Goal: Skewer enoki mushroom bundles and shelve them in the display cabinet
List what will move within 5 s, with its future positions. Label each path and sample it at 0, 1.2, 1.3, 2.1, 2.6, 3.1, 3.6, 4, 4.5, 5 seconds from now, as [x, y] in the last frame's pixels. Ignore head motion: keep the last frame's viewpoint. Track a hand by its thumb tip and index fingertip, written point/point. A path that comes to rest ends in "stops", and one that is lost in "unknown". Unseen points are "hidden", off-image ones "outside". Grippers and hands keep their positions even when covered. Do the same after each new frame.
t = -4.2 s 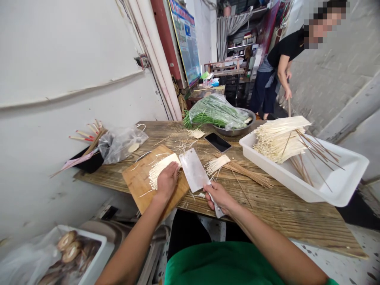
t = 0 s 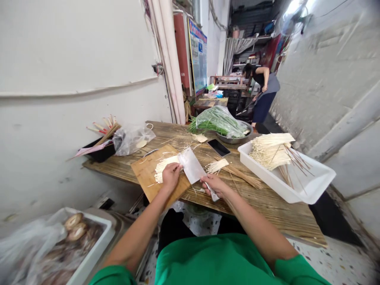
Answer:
steel cleaver: [193, 167] [175, 137] [173, 137] stops
small enoki mushroom bundle: hidden [165, 145] [165, 143] [143, 145] [178, 134] [190, 129] [189, 116] [184, 113] [179, 96] [181, 94]
bamboo skewer threaded with enoki: [218, 165] [218, 165] [218, 165] [218, 165] [218, 165] [218, 165] [219, 151] [205, 123] [196, 120] [196, 117]
left hand: [181, 166]/[182, 168] [164, 141]/[166, 139] [165, 139]/[167, 137] [144, 141]/[147, 137] [178, 130]/[179, 127] [192, 124]/[193, 122] [192, 112]/[194, 111] [186, 107]/[189, 108] [182, 88]/[187, 95] [183, 87]/[187, 93]
right hand: [199, 177]/[202, 181] [181, 138]/[181, 141] [178, 138]/[178, 140] [186, 140]/[186, 136] [236, 164]/[236, 161] [230, 162]/[229, 164] [230, 147]/[228, 150] [224, 103]/[219, 107] [215, 98]/[207, 99] [215, 94]/[208, 96]

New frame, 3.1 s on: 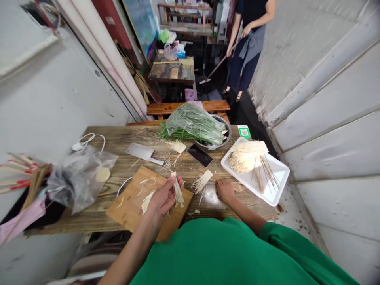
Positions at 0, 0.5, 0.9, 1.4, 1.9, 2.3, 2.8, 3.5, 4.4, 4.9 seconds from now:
small enoki mushroom bundle: [178, 190] [175, 190] [170, 200] [163, 211] [165, 209] [167, 207] [169, 207] [171, 208] [168, 206] [167, 207]
bamboo skewer threaded with enoki: [203, 180] [206, 176] [196, 190] [188, 200] [188, 198] [188, 196] [190, 197] [191, 197] [191, 194] [193, 194]
left hand: [176, 179]/[177, 177] [176, 182]/[177, 176] [169, 188]/[172, 183] [162, 200]/[170, 192] [163, 197]/[170, 190] [166, 195]/[173, 187] [169, 196]/[175, 189] [171, 196]/[175, 190] stops
right hand: [218, 185]/[217, 184] [219, 182]/[217, 182] [223, 192]/[216, 191] [215, 205]/[205, 203] [216, 204]/[205, 202] [216, 202]/[207, 200] [218, 203]/[208, 201] stops

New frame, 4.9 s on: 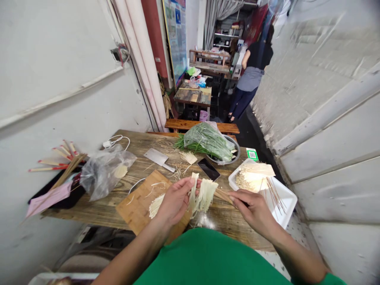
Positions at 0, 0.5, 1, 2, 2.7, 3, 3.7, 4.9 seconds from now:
small enoki mushroom bundle: [194, 191] [194, 191] [195, 191] [199, 195] [202, 190] [202, 182] [187, 166] [182, 173]
bamboo skewer threaded with enoki: [207, 193] [207, 193] [208, 195] [207, 195] [209, 191] [209, 184] [189, 169] [185, 176]
left hand: [197, 181]/[199, 182] [199, 181]/[201, 183] [200, 183]/[202, 183] [202, 188]/[204, 182] [214, 191]/[214, 190] [206, 179]/[207, 161] [182, 167]/[184, 168] [179, 174]/[181, 184]
right hand: [233, 199]/[225, 196] [235, 199]/[226, 198] [235, 201]/[227, 199] [232, 199]/[225, 198] [231, 192]/[225, 194] [226, 186]/[222, 188] [185, 187]/[180, 189] [178, 189]/[176, 192]

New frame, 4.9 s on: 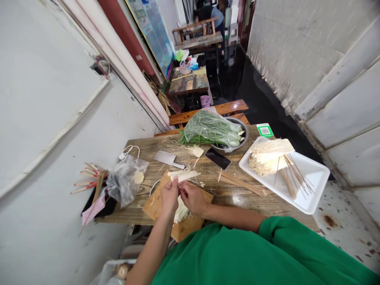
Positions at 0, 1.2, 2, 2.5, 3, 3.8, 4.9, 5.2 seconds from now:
small enoki mushroom bundle: [182, 174] [161, 190] [150, 191] [155, 186] [165, 183] [178, 179] hidden hidden
bamboo skewer threaded with enoki: [185, 177] [172, 188] [159, 187] [162, 183] [173, 181] [185, 180] [244, 184] [239, 181]
left hand: [178, 176]/[183, 185] [161, 180]/[173, 176] [144, 182]/[149, 173] [144, 182]/[151, 185] [161, 180]/[165, 184] [174, 172]/[176, 177] [220, 179]/[220, 180] [216, 176]/[218, 179]
right hand: [181, 191]/[180, 194] [183, 181]/[185, 184] [161, 178]/[165, 178] [172, 178]/[171, 176] [177, 180]/[176, 177] [180, 175]/[179, 173] [254, 187]/[252, 190] [247, 186]/[244, 183]

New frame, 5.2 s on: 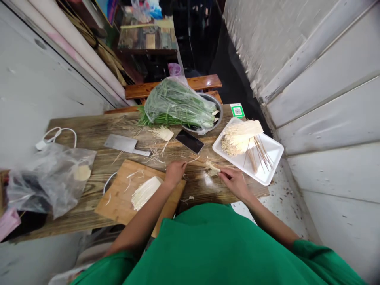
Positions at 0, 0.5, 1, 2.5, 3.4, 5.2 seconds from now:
bamboo skewer threaded with enoki: [212, 169] [186, 181] [171, 195] [168, 202] [168, 207] [197, 166]
single enoki strand: [192, 161] [169, 175] [146, 190] [126, 215] [128, 219] hidden
left hand: [187, 164]/[189, 167] [169, 176]/[169, 175] [151, 186]/[147, 187] [140, 198]/[146, 193] [141, 202]/[146, 196] [168, 148]/[170, 149]
right hand: [220, 173]/[217, 171] [196, 185]/[189, 182] [185, 197]/[179, 196] [184, 205]/[175, 200] [185, 211]/[182, 213] [205, 168]/[207, 177]

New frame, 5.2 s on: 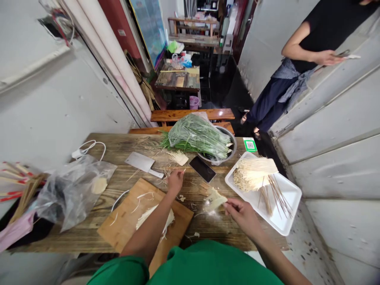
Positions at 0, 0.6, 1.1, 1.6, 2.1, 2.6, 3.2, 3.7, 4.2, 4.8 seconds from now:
bamboo skewer threaded with enoki: [216, 200] [189, 222] [191, 223] [190, 226] [204, 213] [221, 203] [209, 210] [206, 217] [204, 227] [205, 228]
left hand: [185, 173]/[186, 174] [174, 202]/[178, 197] [176, 209]/[180, 203] [180, 212]/[183, 205] [156, 181]/[159, 175] [173, 187]/[175, 189] [174, 188]/[174, 188] [191, 196]/[193, 191] [192, 211]/[195, 206] [194, 214]/[196, 208]
right hand: [224, 204]/[225, 214] [202, 226]/[205, 238] [203, 228]/[209, 242] [204, 229]/[210, 244] [215, 222]/[220, 234] [231, 209]/[233, 219] [219, 214]/[220, 223] [217, 221]/[218, 231] [217, 231]/[220, 244] [218, 233]/[224, 248]

